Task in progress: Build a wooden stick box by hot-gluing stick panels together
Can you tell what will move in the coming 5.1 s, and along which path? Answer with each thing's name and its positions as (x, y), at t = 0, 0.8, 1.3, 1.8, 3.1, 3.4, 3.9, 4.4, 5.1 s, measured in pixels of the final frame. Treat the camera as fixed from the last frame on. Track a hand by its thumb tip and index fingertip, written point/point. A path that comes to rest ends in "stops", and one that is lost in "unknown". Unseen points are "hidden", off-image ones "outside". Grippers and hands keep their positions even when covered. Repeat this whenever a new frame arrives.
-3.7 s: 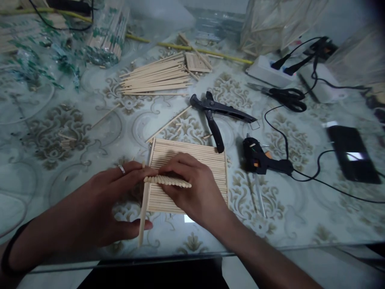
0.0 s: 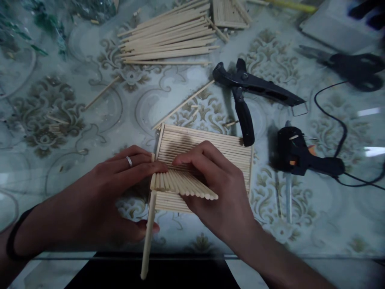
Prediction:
black hot glue gun: (304, 157) (304, 157) (304, 157) (304, 157) (304, 157) (304, 157) (297, 154) (292, 161) (272, 194)
short wooden stick: (153, 158) (85, 156) hidden (186, 207) (185, 203) (194, 207) (80, 116) (144, 148) (150, 157)
left hand: (155, 218)/(171, 167) (92, 160)/(117, 157) unknown
right hand: (192, 180)/(173, 167) (260, 180)/(232, 166) unknown

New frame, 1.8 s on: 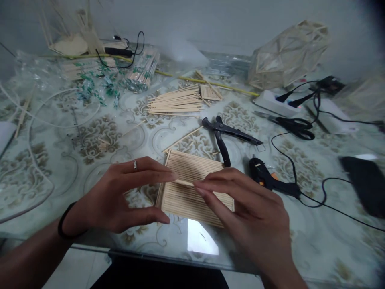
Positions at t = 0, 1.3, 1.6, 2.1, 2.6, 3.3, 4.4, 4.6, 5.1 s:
black hot glue gun: (269, 178) (269, 178) (269, 178) (267, 179) (254, 179) (221, 177) (227, 181) (231, 183) (241, 186)
short wooden stick: (185, 183) (185, 183) (189, 185) (134, 139) (164, 159) (166, 165) hidden hidden (166, 167)
left hand: (172, 224)/(180, 180) (170, 200)/(172, 175) (182, 186)/(183, 185) (156, 154)/(153, 157) (153, 177)/(170, 174) (166, 248)/(172, 178) (164, 228)/(166, 186) (165, 228)/(166, 187) (165, 224)/(164, 189)
right hand: (201, 187)/(193, 186) (200, 187)/(196, 190) (198, 187)/(190, 192) (278, 192)/(269, 170) unknown

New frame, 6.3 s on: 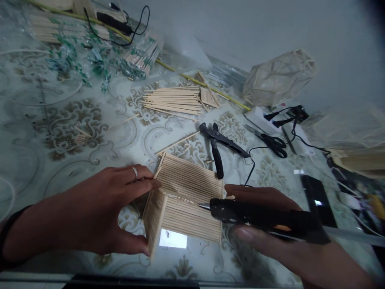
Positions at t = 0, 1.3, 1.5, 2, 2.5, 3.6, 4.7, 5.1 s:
black hot glue gun: hidden (256, 220) (242, 215) (262, 198) (278, 206) stops
short wooden stick: hidden hidden hidden (144, 151) (234, 185) (192, 199) (188, 202) (188, 202)
left hand: (143, 239)/(157, 193) (148, 240)/(166, 189) (141, 229)/(163, 184) (134, 166)/(155, 168) (215, 187)/(219, 187) (168, 272)/(173, 196) (169, 277)/(168, 201) (171, 266)/(169, 201)

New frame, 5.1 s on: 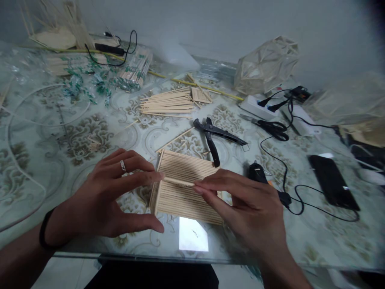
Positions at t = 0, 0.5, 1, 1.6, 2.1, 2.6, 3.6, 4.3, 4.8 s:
short wooden stick: (179, 182) (180, 181) (187, 180) (191, 182) (189, 181) (187, 181) (175, 181) stops
left hand: (167, 227)/(162, 181) (153, 182)/(161, 169) (194, 187)/(190, 184) (184, 182)/(187, 180) (180, 182)/(181, 185) (179, 178)/(173, 186) (158, 230)/(165, 180) (160, 229)/(163, 182) (157, 226)/(164, 183)
right hand: (197, 186)/(194, 191) (199, 184)/(193, 189) (198, 186)/(194, 188) (208, 182)/(201, 187) (219, 160)/(229, 168) (186, 191)/(190, 186) (181, 184)/(178, 182) (184, 184)/(175, 187) (184, 184)/(176, 189)

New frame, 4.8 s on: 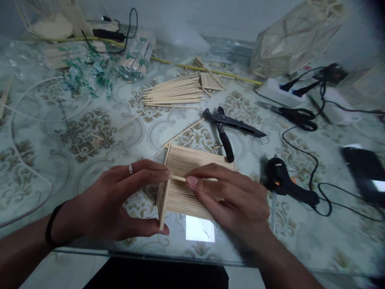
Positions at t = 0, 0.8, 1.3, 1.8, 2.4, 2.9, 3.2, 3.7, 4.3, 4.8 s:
short wooden stick: (182, 179) (188, 182) (187, 182) (187, 180) (189, 180) (187, 180) (191, 181) (269, 186) (253, 180) (189, 182)
right hand: (194, 183)/(185, 189) (197, 181)/(187, 187) (194, 183)/(184, 187) (198, 183)/(196, 191) (201, 181)/(197, 195) (204, 185)/(197, 189) (210, 184)/(204, 191) (256, 185)/(282, 180) (230, 177)/(246, 174) (204, 185)/(203, 190)

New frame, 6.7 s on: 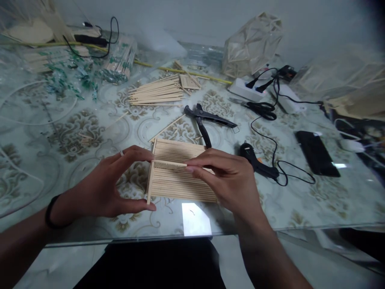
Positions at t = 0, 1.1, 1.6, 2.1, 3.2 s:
short wooden stick: (172, 164) hidden hidden hidden (181, 165)
left hand: (158, 203)/(154, 162) (139, 143)/(142, 142) (174, 161)/(175, 162) (168, 160)/(166, 167) (168, 160)/(165, 171)
right hand: (186, 166)/(183, 166) (331, 164)/(346, 167) (283, 128)/(293, 131) (266, 114)/(263, 113) (176, 166)/(176, 164)

